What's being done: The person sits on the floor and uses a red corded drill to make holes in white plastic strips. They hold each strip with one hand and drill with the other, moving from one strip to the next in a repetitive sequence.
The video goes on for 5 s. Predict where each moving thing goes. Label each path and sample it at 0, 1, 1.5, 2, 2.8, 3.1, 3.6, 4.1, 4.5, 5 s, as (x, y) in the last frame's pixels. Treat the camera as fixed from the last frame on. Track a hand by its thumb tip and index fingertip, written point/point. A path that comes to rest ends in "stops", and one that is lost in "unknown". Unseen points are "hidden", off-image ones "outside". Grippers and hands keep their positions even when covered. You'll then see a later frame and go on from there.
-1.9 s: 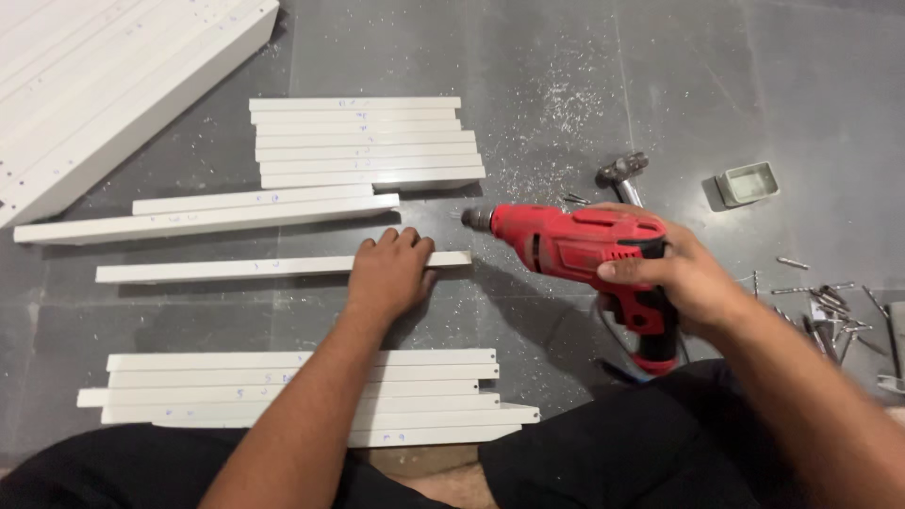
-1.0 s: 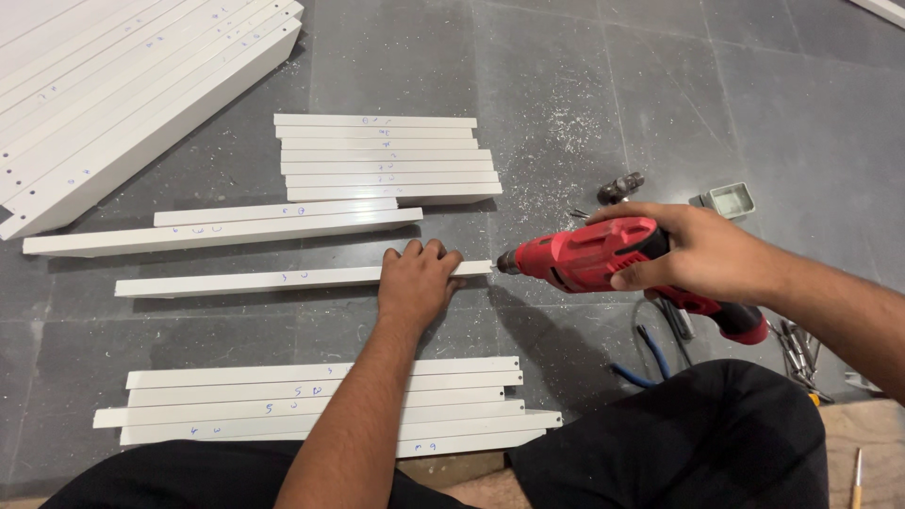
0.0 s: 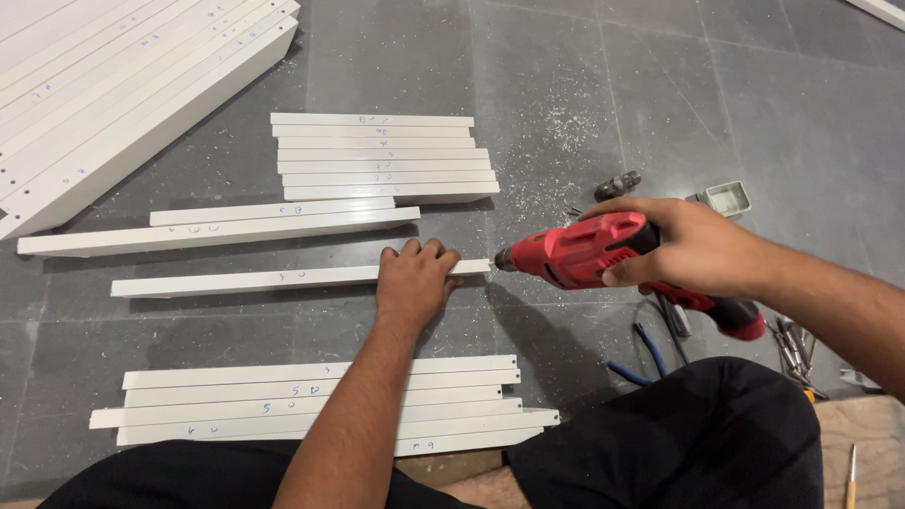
red corded drill: (594, 253) (550, 233) (550, 241) (567, 249) (528, 223) (555, 242) (546, 231) stops
right hand: (598, 282)/(589, 212) (556, 263)/(549, 216) (555, 275)/(552, 210) (565, 287)/(575, 218) (542, 253)/(532, 212) (564, 284)/(550, 211) (557, 261)/(554, 214) (570, 262)/(565, 211) (570, 269)/(562, 216) (562, 267)/(559, 206)

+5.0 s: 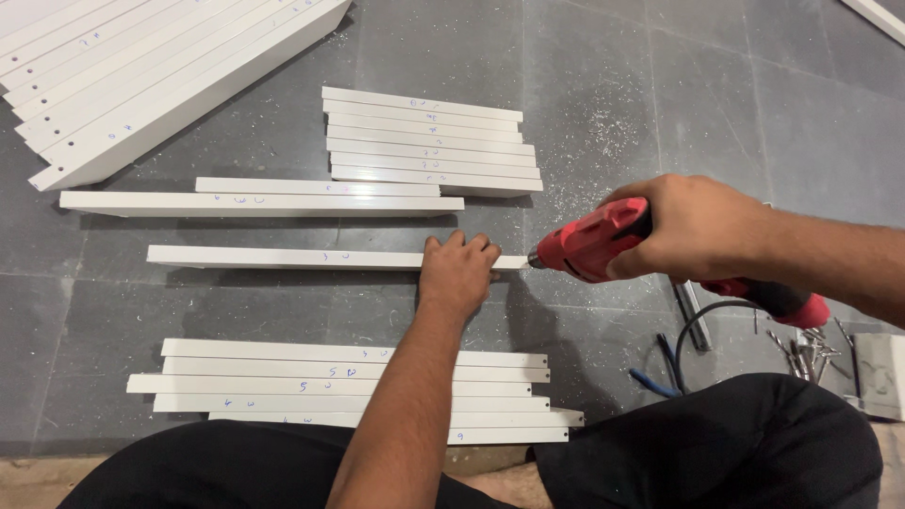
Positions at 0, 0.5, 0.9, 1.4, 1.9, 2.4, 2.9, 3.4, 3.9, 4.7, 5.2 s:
red corded drill: (601, 243) (605, 249) (612, 255) (608, 256) (607, 253) (580, 242) (582, 248) (608, 259) (614, 257) (688, 208) (668, 250)
white plastic strip: (338, 259) (338, 257) (342, 259) (340, 258) (343, 266) (341, 261) (328, 266) (322, 271) (324, 267) (331, 268) (323, 317)
left hand: (496, 279)/(489, 256) (496, 279)/(489, 254) (495, 281)/(490, 257) (497, 278)/(492, 257) (492, 282)/(493, 259) (497, 273)/(494, 258) (488, 281)/(483, 259) (489, 287)/(476, 261) (489, 287)/(475, 263) (488, 288)/(478, 264) (485, 324)/(474, 317)
right hand: (617, 277)/(612, 215) (628, 288)/(611, 225) (624, 294)/(617, 232) (626, 297)/(615, 229) (625, 293)/(611, 224) (613, 265)/(592, 235) (609, 267)/(607, 249) (621, 289)/(627, 268) (656, 280)/(651, 273) (705, 239)/(699, 225) (703, 272)/(654, 263)

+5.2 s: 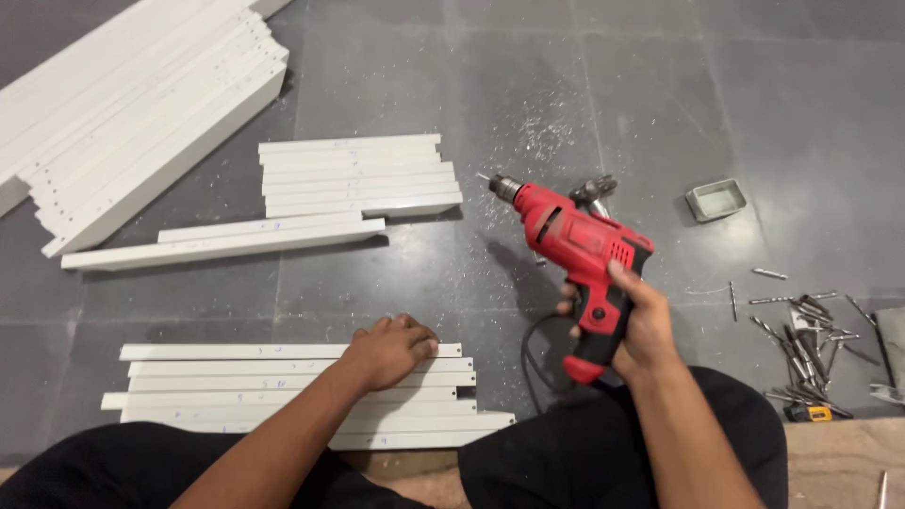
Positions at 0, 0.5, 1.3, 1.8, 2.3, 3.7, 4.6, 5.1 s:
red corded drill: (583, 250) (549, 234) (544, 240) (597, 236) (547, 271) (476, 259) (521, 312) (519, 310)
white plastic strip: (223, 245) (223, 245) (233, 251) (288, 315) (277, 322) stops
left hand: (430, 345)/(429, 340) (427, 329)/(421, 319) (348, 256)/(321, 237) (420, 315)/(416, 291) (421, 318)/(415, 291) (429, 317)/(425, 289) stops
right hand: (616, 268)/(578, 265) (582, 249)/(545, 250) (580, 256)/(545, 259) (643, 269)/(575, 238) (564, 296)/(557, 250) (465, 283)/(476, 230) (533, 358)/(531, 282) (528, 357)/(523, 278)

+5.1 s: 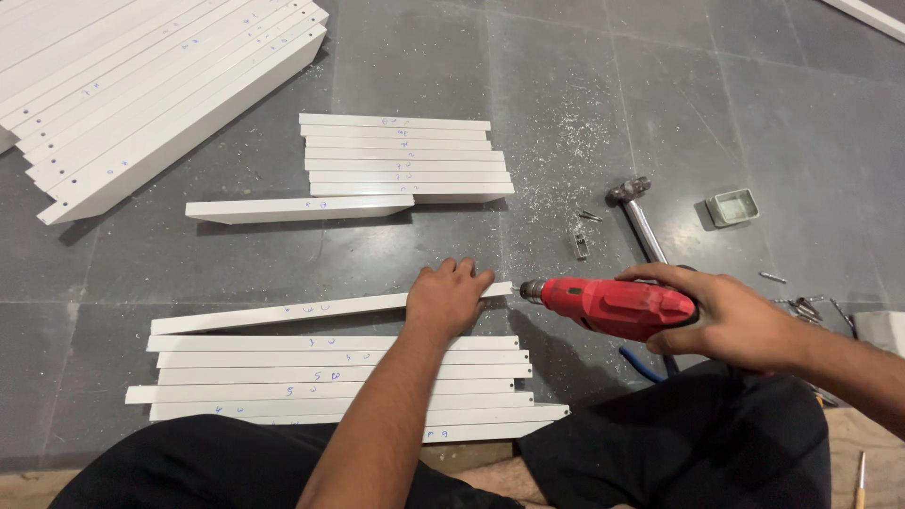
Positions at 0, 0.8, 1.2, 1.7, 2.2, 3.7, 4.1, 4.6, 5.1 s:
red corded drill: (622, 307) (620, 300) (613, 288) (620, 298) (614, 288) (585, 270) (595, 271) (591, 274) (586, 266)
right hand: (640, 353)/(620, 276) (643, 346)/(613, 274) (637, 324)/(617, 266) (636, 335)/(612, 267) (637, 325)/(622, 262) (570, 283)/(581, 252) (586, 285)/(590, 252) (587, 295)/(589, 247) (597, 290)/(588, 242)

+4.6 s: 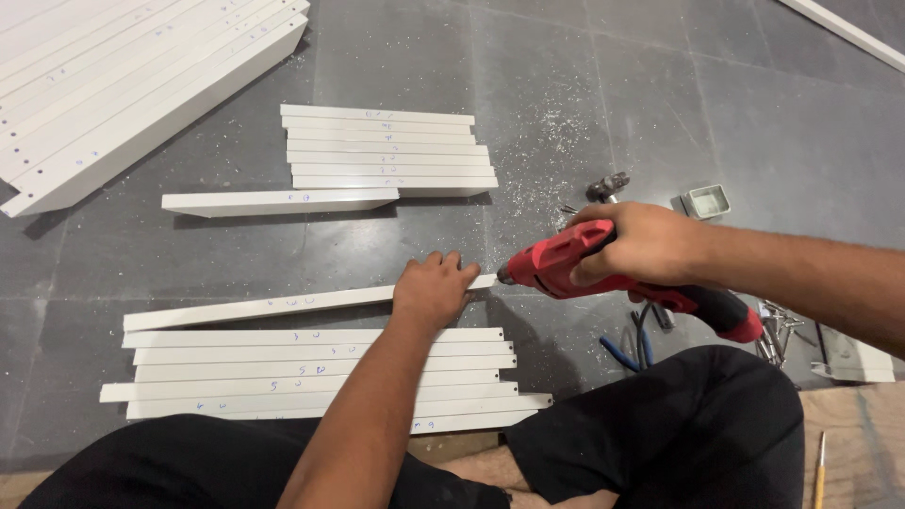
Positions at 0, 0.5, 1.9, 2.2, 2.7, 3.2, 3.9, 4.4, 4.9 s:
red corded drill: (573, 260) (567, 253) (562, 249) (565, 253) (560, 257) (560, 256) (558, 254) (553, 256) (523, 250)
right hand: (569, 279)/(570, 234) (577, 276)/(569, 230) (575, 271)/(564, 229) (577, 277)/(563, 230) (574, 279)/(562, 235) (572, 281)/(560, 232) (573, 279)/(560, 231) (571, 283)/(554, 232) (551, 271)/(540, 247)

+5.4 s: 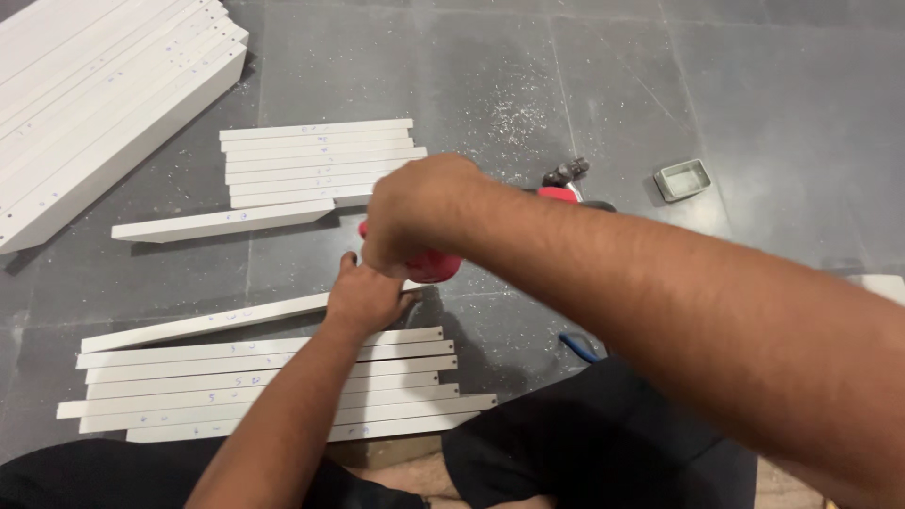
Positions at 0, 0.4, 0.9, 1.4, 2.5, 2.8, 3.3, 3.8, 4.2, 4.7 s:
red corded drill: (428, 259) (446, 265) (441, 270) (444, 263) (513, 197) (533, 227) (518, 228) (502, 226) stops
white plastic strip: (257, 314) (268, 314) (268, 315) (259, 317) (263, 318) (264, 323) (256, 329) (254, 331) (252, 336) (253, 341)
left hand: (416, 298)/(403, 268) (413, 301)/(405, 272) (418, 298)/(408, 264) (413, 301)/(404, 272) (414, 304)/(398, 280) (422, 300)/(402, 282) (413, 320)/(400, 319) (430, 323)/(413, 323) (427, 302)/(413, 318) (385, 301)/(375, 304)
right hand: (437, 261)/(434, 260) (432, 266)/(439, 254) (429, 264)/(435, 255) (452, 265)/(449, 259) (510, 221)/(514, 196) (544, 256)/(534, 198) (524, 245)/(522, 211) (510, 243)/(507, 211) stops

